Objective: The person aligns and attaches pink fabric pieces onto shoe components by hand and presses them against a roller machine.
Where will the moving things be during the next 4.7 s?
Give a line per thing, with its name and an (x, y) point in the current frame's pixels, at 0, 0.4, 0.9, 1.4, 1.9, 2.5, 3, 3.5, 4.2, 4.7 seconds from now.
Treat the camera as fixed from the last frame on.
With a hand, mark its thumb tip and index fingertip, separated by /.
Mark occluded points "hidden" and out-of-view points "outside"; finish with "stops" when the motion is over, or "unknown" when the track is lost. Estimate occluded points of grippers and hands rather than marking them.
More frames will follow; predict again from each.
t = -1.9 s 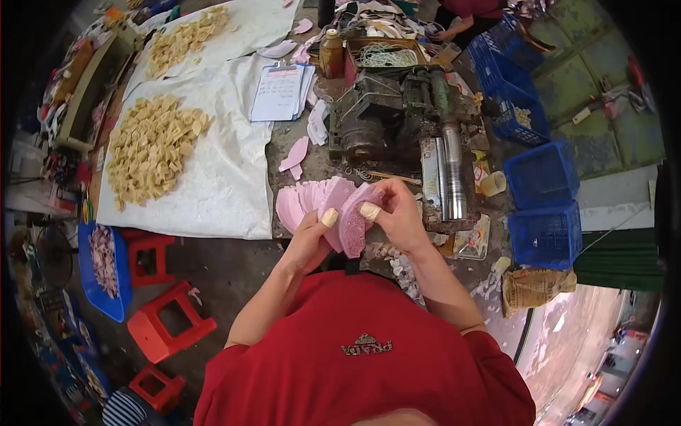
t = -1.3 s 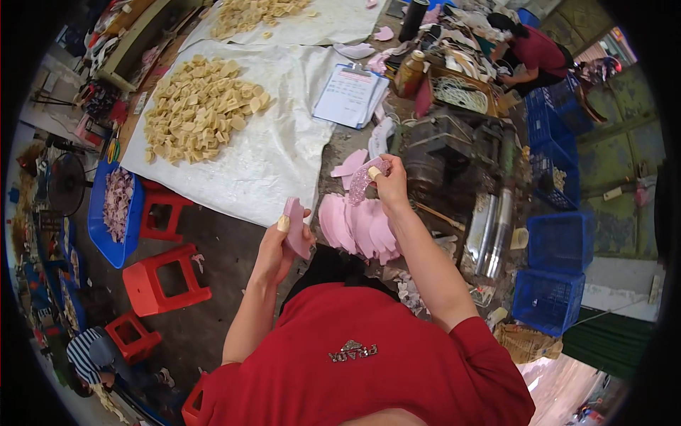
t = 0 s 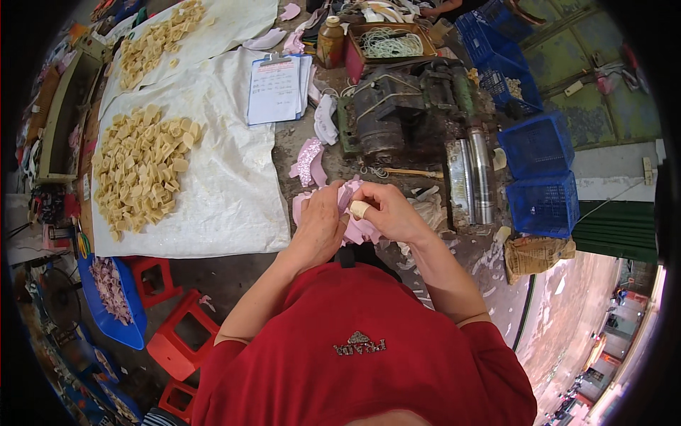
stack of pink fabric pieces: (346, 196) (387, 207) (413, 219) (387, 211) (419, 194) (431, 186) (434, 186) (437, 188) (430, 178) (420, 187)
left hand: (343, 218)/(341, 182) (383, 223)/(381, 188) (419, 218)/(424, 209) (376, 179)/(391, 175) (424, 191)/(423, 168) (441, 197)/(436, 166) (437, 193)/(438, 166) (437, 192)/(439, 169) (444, 183)/(433, 161) (437, 189)/(436, 174)
right hand: (356, 207)/(355, 209) (398, 215)/(399, 215) (426, 217)/(422, 217) (451, 258)/(446, 258) (483, 255)/(481, 246) (434, 211)/(437, 196) (439, 207)/(445, 192) (445, 196)/(448, 187) (456, 192)/(452, 176) (440, 201)/(443, 188)

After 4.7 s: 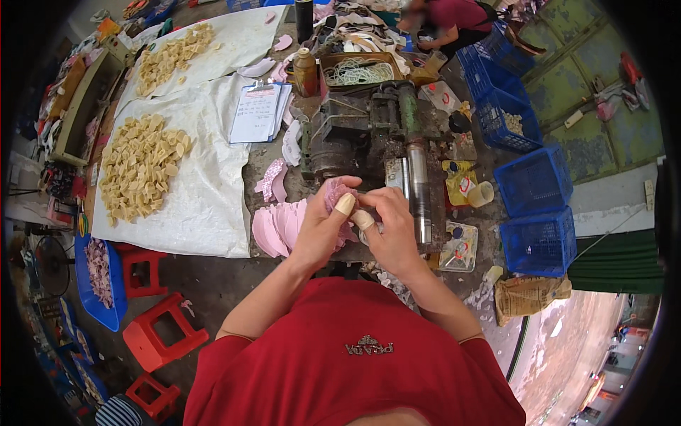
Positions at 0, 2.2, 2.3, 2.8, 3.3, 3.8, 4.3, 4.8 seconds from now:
stack of pink fabric pieces: (336, 198) (298, 239) (305, 219) (348, 202) (390, 212) (303, 240) (312, 239) (303, 237)
curved glittery pink fabric piece: hidden hidden hidden (405, 184) (396, 203) hidden hidden hidden
left hand: (351, 201)/(359, 188) (298, 258)/(301, 242) (322, 224)/(321, 211) (358, 197)/(359, 181) (383, 219)/(393, 199) (296, 247)/(308, 229) (306, 252)/(323, 235) (312, 234)/(318, 220)
right hand: (358, 214)/(361, 201) (451, 195)/(451, 185) (440, 200)/(439, 191) (418, 196)/(419, 190) (436, 197)/(434, 186) (446, 193)/(444, 182) stops

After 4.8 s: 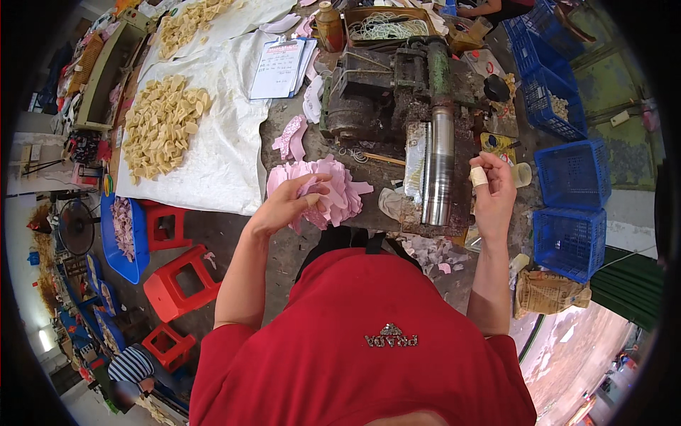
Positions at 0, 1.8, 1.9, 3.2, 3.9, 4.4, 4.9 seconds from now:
stack of pink fabric pieces: (312, 200) (306, 207) (307, 207) (304, 181) (355, 175) (355, 163) (413, 185)
curved glittery pink fabric piece: hidden hidden hidden hidden hidden (394, 155) (434, 173)
left hand: (320, 197)/(330, 182) (308, 192)/(316, 175) (310, 191)/(317, 175) (301, 163)/(319, 152) (360, 166)/(359, 143) (365, 162)/(366, 144) (406, 191)/(418, 173)
right hand: (476, 171)/(479, 153) (334, 205)/(325, 193) (334, 204)/(325, 191) (329, 185)/(330, 171) (380, 183)/(382, 177) (420, 178)/(420, 168) (467, 171)/(461, 161)

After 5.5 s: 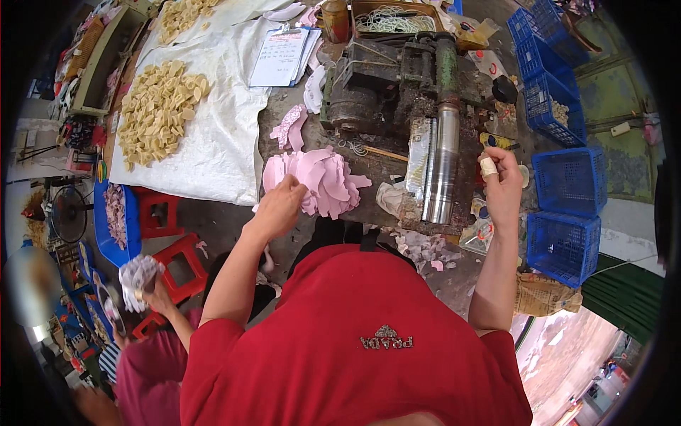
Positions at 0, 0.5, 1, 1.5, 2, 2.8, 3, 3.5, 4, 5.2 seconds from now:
stack of pink fabric pieces: (299, 192) (362, 181) (374, 169) (339, 153) (293, 187) (359, 167) (394, 173) (327, 152) (321, 175) (407, 177)
curved glittery pink fabric piece: hidden hidden (476, 161) (377, 156) (313, 166) hidden hidden hidden hidden hidden
curved glittery pink fabric piece: hidden hidden hidden hidden hidden (452, 161) (473, 170) (360, 146) hidden hidden
left hand: (292, 202)/(300, 191) (365, 167)/(377, 141) (377, 169)/(385, 152) (344, 159)/(352, 144) (291, 199)/(300, 185) (371, 158)/(379, 139) (390, 180)/(403, 160) (325, 165)/(340, 145) (324, 181)/(334, 162) (400, 187)/(411, 168)
right hand: (482, 162)/(484, 150) (378, 181)/(385, 172) (490, 170)/(487, 161) (475, 166)/(478, 154) (473, 162)/(475, 151) (467, 168)/(470, 161) (488, 174)/(489, 170) (476, 166)/(481, 156) (455, 168)/(457, 156) (474, 168)/(473, 159)

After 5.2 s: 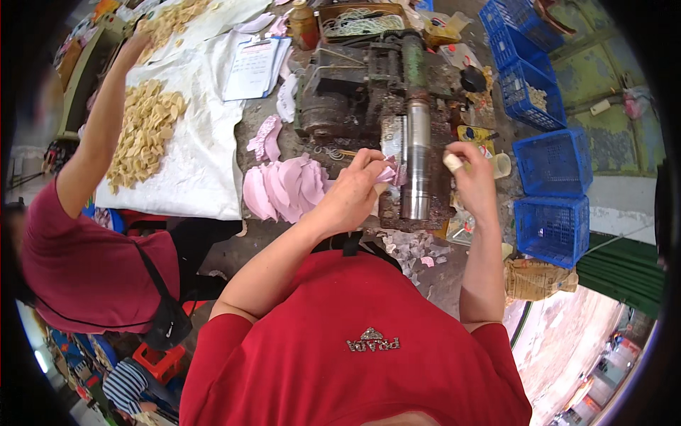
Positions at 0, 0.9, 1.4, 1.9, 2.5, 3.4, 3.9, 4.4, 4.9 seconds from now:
stack of pink fabric pieces: (383, 176) (319, 183) (348, 182) (362, 182) (372, 162) (339, 167) (349, 169) (268, 205) (331, 175)
curved glittery pink fabric piece: hidden hidden hidden hidden hidden (461, 162) (380, 161) (281, 181) hidden
left hand: (377, 187)/(386, 167) (314, 166)/(333, 150) (350, 164)/(365, 152) (374, 169)/(381, 152) (387, 161)/(399, 148) (350, 174)/(351, 156) (344, 174)/(352, 156) (264, 217)/(274, 206) (329, 159)/(354, 142)
right hand: (450, 161)/(449, 151) (376, 186)/(378, 170) (378, 184)/(380, 180) (390, 182)/(396, 175) (386, 175)/(388, 167) (472, 163)/(472, 159) (455, 153)/(456, 142) (452, 150)/(454, 140) (354, 181)/(361, 172)

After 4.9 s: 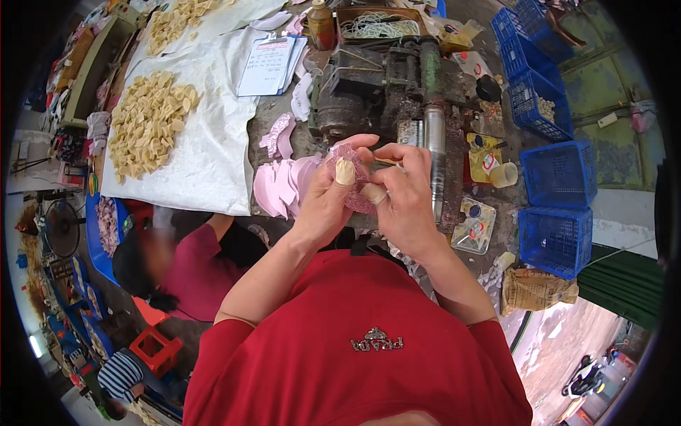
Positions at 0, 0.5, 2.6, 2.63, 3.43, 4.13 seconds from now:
stack of pink fabric pieces: (347, 176) (390, 177) (399, 181) (403, 182) (275, 195) (356, 157)
left hand: (347, 159)/(370, 144) (393, 180)/(399, 169) (389, 184)/(398, 164) (397, 189)/(406, 169) (281, 205)/(286, 191) (363, 154)/(383, 141)
right hand: (369, 183)/(377, 174) (466, 175)/(463, 169) (461, 177)/(456, 169) (455, 178)/(449, 171) (460, 163)/(461, 154) (382, 172)/(387, 163)

